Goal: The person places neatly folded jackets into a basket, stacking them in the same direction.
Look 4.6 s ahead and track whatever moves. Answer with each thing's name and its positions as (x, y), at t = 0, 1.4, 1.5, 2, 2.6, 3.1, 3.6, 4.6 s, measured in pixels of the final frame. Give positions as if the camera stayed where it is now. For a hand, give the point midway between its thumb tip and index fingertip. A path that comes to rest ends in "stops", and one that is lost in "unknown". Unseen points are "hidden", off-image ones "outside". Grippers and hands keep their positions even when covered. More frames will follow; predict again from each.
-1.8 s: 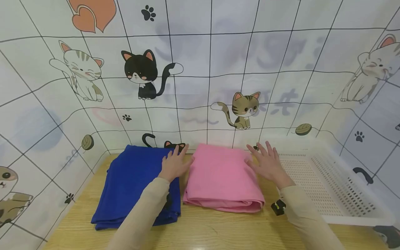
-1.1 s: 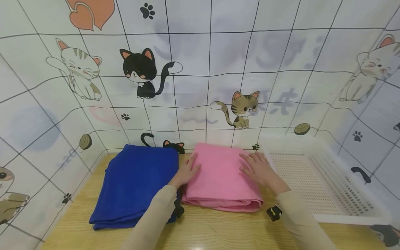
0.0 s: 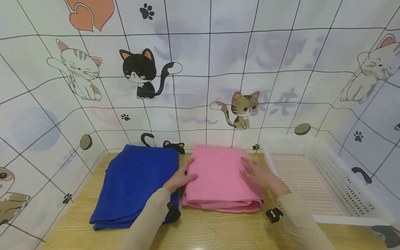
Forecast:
folded pink jacket: (221, 176) (215, 177) (215, 177) (214, 178) (213, 180) (212, 182) (211, 184) (211, 187)
left hand: (198, 167) (192, 169) (191, 169) (190, 169) (189, 172) stops
right hand: (244, 164) (237, 168) (237, 168) (237, 171) stops

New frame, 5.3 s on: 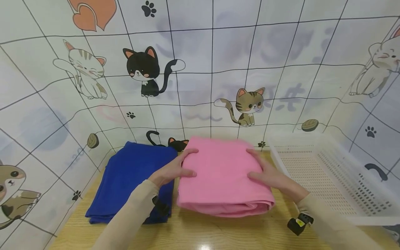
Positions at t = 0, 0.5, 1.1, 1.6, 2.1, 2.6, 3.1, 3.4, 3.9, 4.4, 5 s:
folded pink jacket: (224, 174) (231, 169) (246, 167) (260, 162) (276, 163) (294, 162) (309, 162) (316, 164) (327, 167) (332, 169) (335, 174)
left hand: (199, 162) (205, 155) (219, 155) (234, 151) (243, 151) (258, 154) (270, 154) (276, 156) (287, 161) (293, 162) (296, 165)
right hand: (250, 161) (257, 156) (272, 153) (288, 149) (301, 148) (319, 147) (335, 146) (341, 145) (354, 148) (357, 148) (361, 156)

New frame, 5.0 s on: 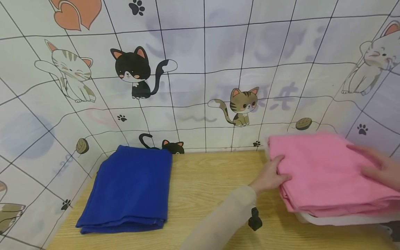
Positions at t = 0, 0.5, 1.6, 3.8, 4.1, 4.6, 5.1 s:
folded pink jacket: (330, 173) (322, 177) (322, 179) (313, 183) stops
left hand: (291, 165) (285, 167) (288, 180) (271, 170) (265, 170) (248, 169) (235, 172)
right hand: (355, 154) (349, 158) (344, 161) unknown

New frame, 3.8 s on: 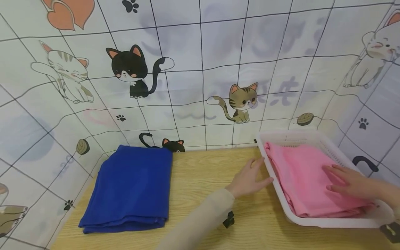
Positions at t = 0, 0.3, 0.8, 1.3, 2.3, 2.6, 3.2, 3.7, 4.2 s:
left hand: (272, 167) (266, 167) (248, 167) (236, 170) (216, 167) (210, 167) (205, 169) (197, 169) (189, 170)

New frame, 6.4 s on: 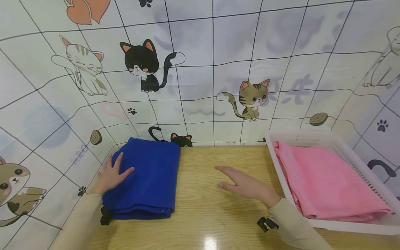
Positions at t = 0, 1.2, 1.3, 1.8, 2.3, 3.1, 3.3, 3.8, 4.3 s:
folded blue jacket: (141, 176) (143, 177) (143, 177) (149, 180) (149, 181) (149, 181) (150, 180) (161, 184) (164, 187)
left hand: (129, 161) (124, 171) (124, 171) (125, 181) (126, 181) (126, 181) (128, 180) (134, 171) (142, 173)
right hand: (219, 175) (217, 182) (217, 183) (214, 188) (191, 180) (178, 171) (179, 173) (191, 178) (190, 171)

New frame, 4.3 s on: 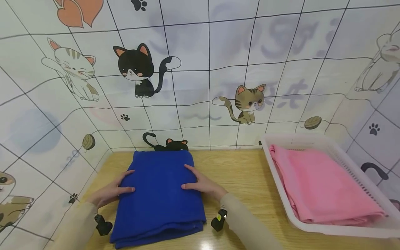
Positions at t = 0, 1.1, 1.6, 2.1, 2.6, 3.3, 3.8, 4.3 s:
folded blue jacket: (160, 194) (170, 196) (175, 197) (182, 193) (186, 188) (193, 184) (192, 180) (196, 179)
left hand: (136, 180) (147, 182) (152, 181) (159, 177) (163, 172) (168, 168) (166, 164) (169, 163)
right hand: (187, 176) (195, 178) (201, 178) (208, 174) (211, 172) (218, 167) unknown

